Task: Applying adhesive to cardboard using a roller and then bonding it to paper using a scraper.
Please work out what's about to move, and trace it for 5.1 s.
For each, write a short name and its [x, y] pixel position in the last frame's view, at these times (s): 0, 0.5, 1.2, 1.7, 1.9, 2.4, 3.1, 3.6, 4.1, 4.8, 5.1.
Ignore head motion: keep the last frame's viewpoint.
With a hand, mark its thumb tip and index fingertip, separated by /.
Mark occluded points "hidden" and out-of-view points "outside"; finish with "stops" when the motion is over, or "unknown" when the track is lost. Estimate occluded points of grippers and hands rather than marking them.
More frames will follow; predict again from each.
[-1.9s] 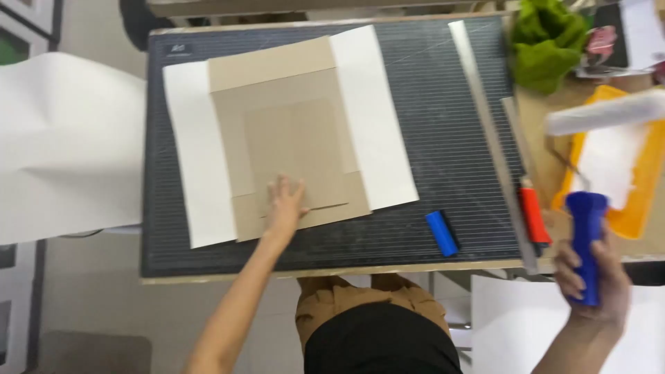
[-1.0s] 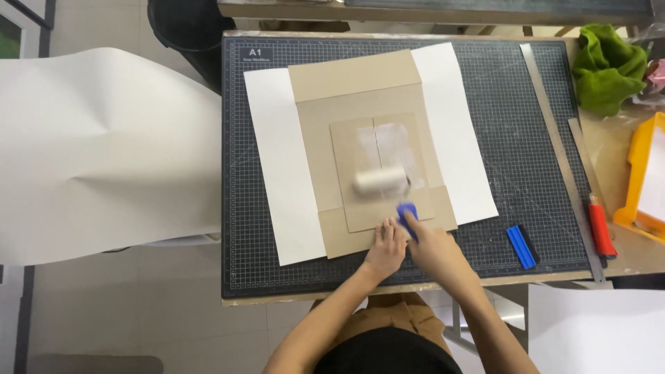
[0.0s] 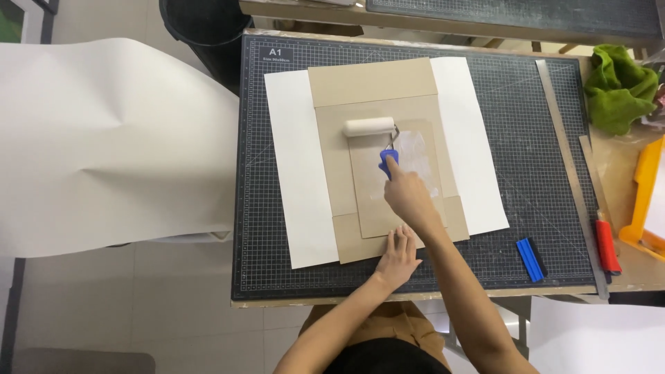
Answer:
paint roller with blue handle: [389, 155] [395, 194] [404, 268] [438, 246] [445, 247] [453, 268] [458, 240] [451, 180] [446, 150] [446, 183] [446, 209]
left hand: [421, 261]/[409, 236] [418, 263]/[414, 242] [379, 185]/[397, 174] [393, 168]/[394, 171] [391, 171]/[393, 172] [389, 173]/[390, 172] [397, 183]/[399, 164] [410, 247]/[413, 225] [409, 249]/[415, 223] [408, 251]/[417, 222] [399, 248]/[412, 220]
right hand: [387, 185]/[384, 162] [394, 222]/[392, 200] [405, 307]/[405, 273] [442, 285]/[438, 254] [448, 282]/[444, 252] [457, 304]/[453, 272] [462, 272]/[456, 246] [456, 203]/[452, 184] [449, 177]/[446, 156] [446, 210]/[442, 191] [451, 236]/[443, 215]

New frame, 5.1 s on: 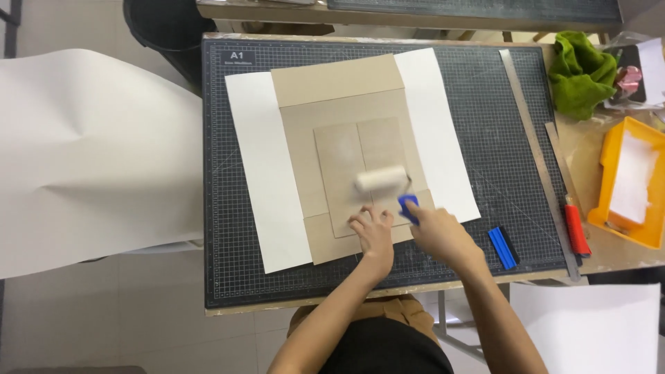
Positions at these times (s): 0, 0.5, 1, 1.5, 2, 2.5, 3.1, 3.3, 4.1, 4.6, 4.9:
paint roller with blue handle: [407, 201] [386, 173] [357, 155] [366, 194] [351, 158] [374, 262] [375, 255] [368, 238] [363, 220] [392, 277] [443, 283]
left hand: [371, 242]/[383, 214] [375, 250]/[385, 216] [371, 244]/[377, 216] [389, 244]/[375, 226] [376, 243]/[373, 226] [338, 163]/[368, 154] [358, 153]/[370, 157] [363, 152]/[367, 157] [359, 153]/[370, 154] [365, 154]/[368, 152] [367, 149]/[372, 154]
right hand: [412, 227]/[406, 206] [387, 197]/[383, 178] [358, 186]/[352, 158] [358, 201]/[351, 168] [353, 189]/[349, 163] [385, 306]/[373, 266] [384, 298]/[374, 260] [374, 279]/[367, 241] [367, 259]/[360, 225] [404, 321]/[397, 279] [422, 329]/[420, 293]

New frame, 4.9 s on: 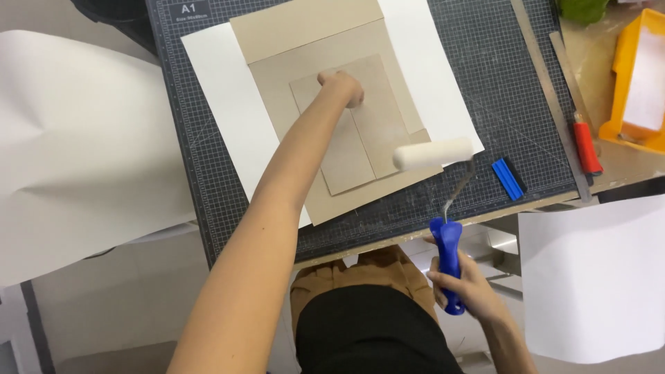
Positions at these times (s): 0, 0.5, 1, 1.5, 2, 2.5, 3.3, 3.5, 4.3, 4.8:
paint roller with blue handle: [446, 226] [412, 187] [411, 184] [427, 218] [442, 212] [402, 173] [410, 180] [420, 198] [409, 151] [390, 98]
left hand: [351, 96]/[358, 102] [346, 107]/[357, 103] [348, 104]/[358, 103] [348, 103]/[358, 103] [342, 105]/[358, 102] [341, 103]/[358, 102] [339, 108]/[359, 103] [347, 105]/[360, 100] [373, 198]/[378, 175] [375, 200]/[382, 174]
right hand: [427, 274]/[422, 240] [419, 197]/[411, 219] [418, 195]/[416, 223] [436, 228]/[434, 257] [436, 255]/[449, 214] [410, 211]/[409, 176] [419, 221]/[418, 182] [429, 241]/[425, 200] [421, 198]/[414, 156] [404, 140]/[392, 99]

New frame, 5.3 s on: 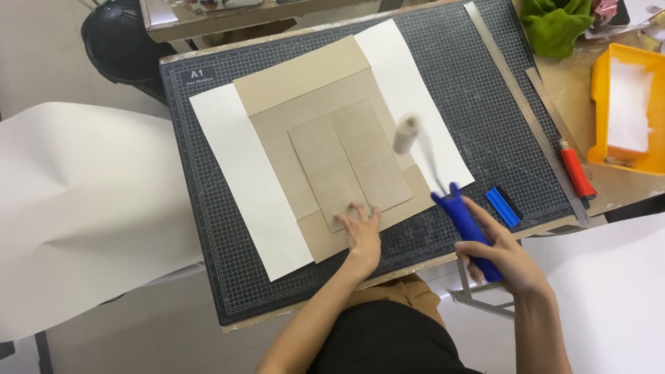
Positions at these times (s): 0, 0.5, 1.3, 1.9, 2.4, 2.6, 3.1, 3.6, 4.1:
paint roller with blue handle: [450, 199] [421, 210] [418, 209] [390, 155] [392, 182] [372, 159] [344, 147] [331, 161] [348, 183]
left hand: [368, 238]/[375, 210] [371, 240]/[377, 208] [368, 243]/[376, 208] [368, 243]/[377, 210] [367, 246]/[375, 208] [366, 248]/[375, 208] [366, 244]/[375, 208] [366, 242]/[378, 211] [363, 241]/[365, 223]
right hand: [458, 250]/[459, 198] [426, 232]/[422, 211] [423, 233]/[417, 209] [386, 178]/[382, 153] [391, 201]/[388, 180] [363, 178]/[361, 155] [338, 169]/[337, 146] [325, 188]/[320, 163] [346, 203]/[344, 180]

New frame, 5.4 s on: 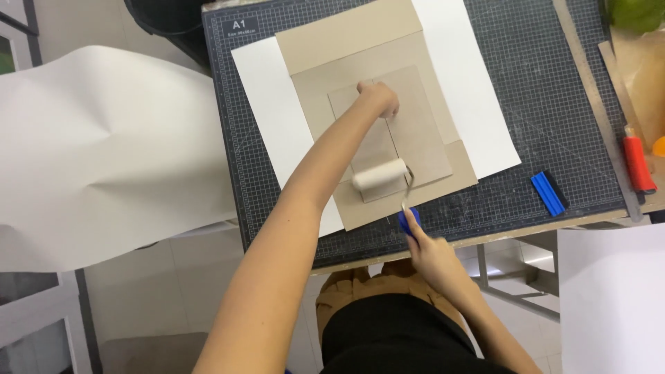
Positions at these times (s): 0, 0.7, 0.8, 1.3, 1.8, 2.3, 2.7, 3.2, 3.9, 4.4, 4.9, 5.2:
paint roller with blue handle: [408, 215] [457, 208] [442, 178] [451, 210] [411, 95] [400, 165] [402, 203] [469, 214] [482, 221] [453, 185] outside outside
left hand: [385, 111]/[394, 110] [382, 115]/[390, 114] [383, 114]/[391, 113] [386, 111]/[392, 108] [418, 205]/[418, 182] [390, 203]/[398, 189] [404, 240]/[411, 214] [354, 152]/[371, 108] [384, 133]/[392, 112] [380, 125]/[389, 102] [373, 170]/[383, 143] [377, 190]/[385, 163]
right hand: [408, 243]/[403, 212] [459, 235]/[452, 207] [444, 202]/[439, 177] [453, 240]/[446, 209] [413, 115]/[411, 96] [395, 193]/[395, 162] [397, 229]/[395, 202] [490, 242]/[477, 205] [498, 249]/[484, 220] [460, 213]/[454, 187] outside outside

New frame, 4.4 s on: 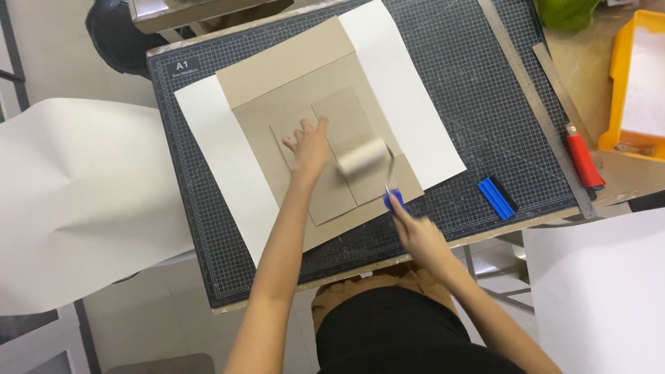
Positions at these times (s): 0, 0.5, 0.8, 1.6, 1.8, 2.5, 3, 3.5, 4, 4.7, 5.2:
paint roller with blue handle: [392, 196] [631, 156] [647, 163] [637, 167] stops
rectangular cardboard panel: [354, 143] [354, 143] [354, 143] [359, 138] [389, 111] [418, 122] [413, 87] [404, 85] stops
left hand: [318, 145]/[325, 122] [315, 189]/[325, 161] [320, 208]/[327, 180] [337, 196]/[332, 180] [370, 163]/[382, 150] [355, 164]/[376, 105] [358, 80]/[354, 55] [361, 80]/[363, 57] [360, 79]/[366, 57] [360, 81]/[363, 56] [378, 73]/[363, 60]
right hand: [391, 226]/[384, 201] [618, 164]/[663, 151] [601, 166]/[627, 148] [380, 133]/[377, 136] [411, 121]/[405, 125] [473, 159]/[458, 92] [416, 141]/[437, 105] [402, 139]/[424, 110] [401, 138]/[425, 109] [413, 139]/[427, 111] [411, 140]/[423, 114]

